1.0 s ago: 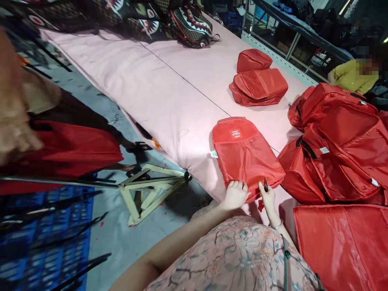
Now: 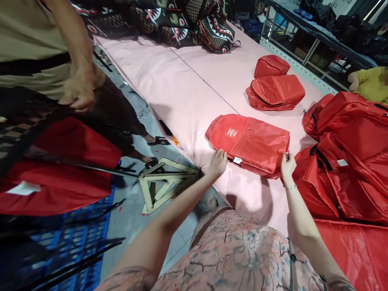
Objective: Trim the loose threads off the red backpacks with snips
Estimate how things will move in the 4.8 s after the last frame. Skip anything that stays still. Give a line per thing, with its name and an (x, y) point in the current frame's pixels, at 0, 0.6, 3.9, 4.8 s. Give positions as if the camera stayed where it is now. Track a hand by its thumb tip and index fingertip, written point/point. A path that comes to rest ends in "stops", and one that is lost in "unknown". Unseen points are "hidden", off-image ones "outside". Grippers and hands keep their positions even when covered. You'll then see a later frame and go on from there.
red inside-out backpack: (250, 145) (252, 148) (242, 153) (243, 152)
thread snips with red ribbon: (287, 156) (266, 188) (258, 183) (247, 189)
left hand: (227, 161)/(228, 154) (221, 162)/(224, 158) (250, 180)/(252, 180) (215, 185)/(220, 181)
right hand: (284, 155)/(284, 154) (262, 186)/(259, 187) (258, 184)/(260, 186) (244, 188)/(247, 194)

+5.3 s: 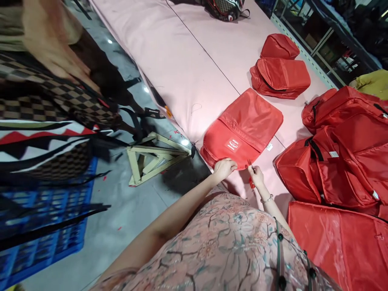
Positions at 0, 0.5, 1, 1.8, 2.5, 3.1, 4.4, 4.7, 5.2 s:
thread snips with red ribbon: (249, 167) (245, 173) stops
right hand: (249, 167)/(250, 171) (242, 174)/(243, 170) (242, 174)/(242, 170) (242, 176)/(246, 179) (241, 175)/(245, 178) stops

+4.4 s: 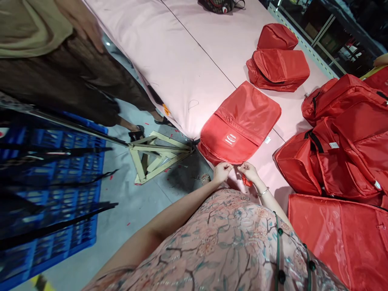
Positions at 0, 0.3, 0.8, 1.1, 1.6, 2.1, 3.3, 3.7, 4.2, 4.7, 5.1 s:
red inside-out backpack: (239, 124) (239, 125) (239, 126) (239, 126) (243, 135) (247, 140) stops
thread snips with red ribbon: (242, 167) (242, 166) (241, 167) (246, 168) (245, 153) (248, 152) (246, 152) (246, 153) (246, 152) (242, 148) (252, 153)
left hand: (231, 167)/(232, 169) (231, 167)/(232, 169) (231, 167)/(232, 169) (225, 162)/(223, 167) (213, 158)/(209, 158) (234, 165)/(237, 157) (236, 167)/(240, 157) (236, 167)/(240, 157) (236, 167)/(240, 157) (236, 168)/(240, 157) (239, 153)/(237, 151)
right hand: (239, 168)/(242, 171) (238, 167)/(241, 170) (237, 168)/(241, 170) (241, 164)/(242, 164) (245, 155)/(246, 155) (248, 154)/(249, 152) (246, 153)/(247, 151) (247, 154)/(249, 152) (247, 154)/(249, 152) (244, 149)/(245, 150) (251, 154)/(252, 154)

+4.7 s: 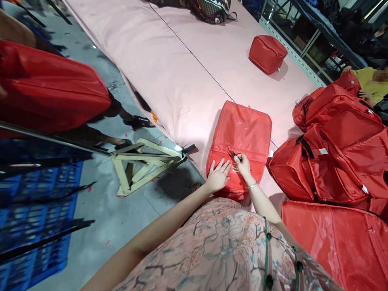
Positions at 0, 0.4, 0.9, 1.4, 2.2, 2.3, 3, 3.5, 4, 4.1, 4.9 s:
red inside-out backpack: (240, 150) (240, 149) (240, 149) (241, 149) (235, 149) (235, 149) (232, 147) (235, 150) (247, 157) stops
thread snips with red ribbon: (235, 156) (244, 161) (238, 164) (238, 164) (212, 147) (211, 147) (209, 147) (220, 135) (233, 136) (234, 135) (223, 137)
left hand: (229, 177)/(232, 165) (231, 162)/(230, 159) (232, 159)/(230, 160) (215, 158)/(216, 157) (205, 150)/(210, 149) (204, 149)/(208, 148) (199, 145)/(201, 146) (212, 152)/(212, 155) (225, 159)/(222, 159) (223, 147)/(221, 148) (218, 139)/(221, 141)
right hand: (237, 157)/(237, 158) (244, 162)/(245, 162) (240, 166)/(241, 164) (239, 164)/(239, 165) (211, 149)/(214, 146) (210, 149)/(213, 146) (209, 148)/(213, 146) (217, 135)/(222, 136) (227, 141)/(232, 139) (227, 141)/(232, 139) (224, 138)/(226, 136)

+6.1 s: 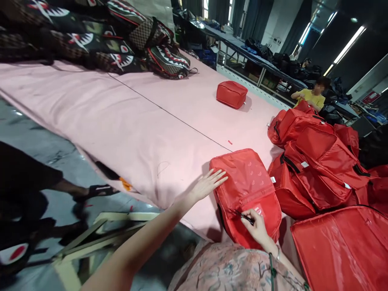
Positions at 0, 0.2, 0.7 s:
red inside-out backpack: (246, 196) (246, 197) (211, 193)
thread snips with red ribbon: (246, 217) (258, 222) (288, 203)
left hand: (214, 184)/(227, 179) (216, 181)/(225, 179) (205, 172)/(196, 174)
right hand: (243, 218)/(243, 217) (255, 223)/(254, 221) (288, 208)/(287, 202)

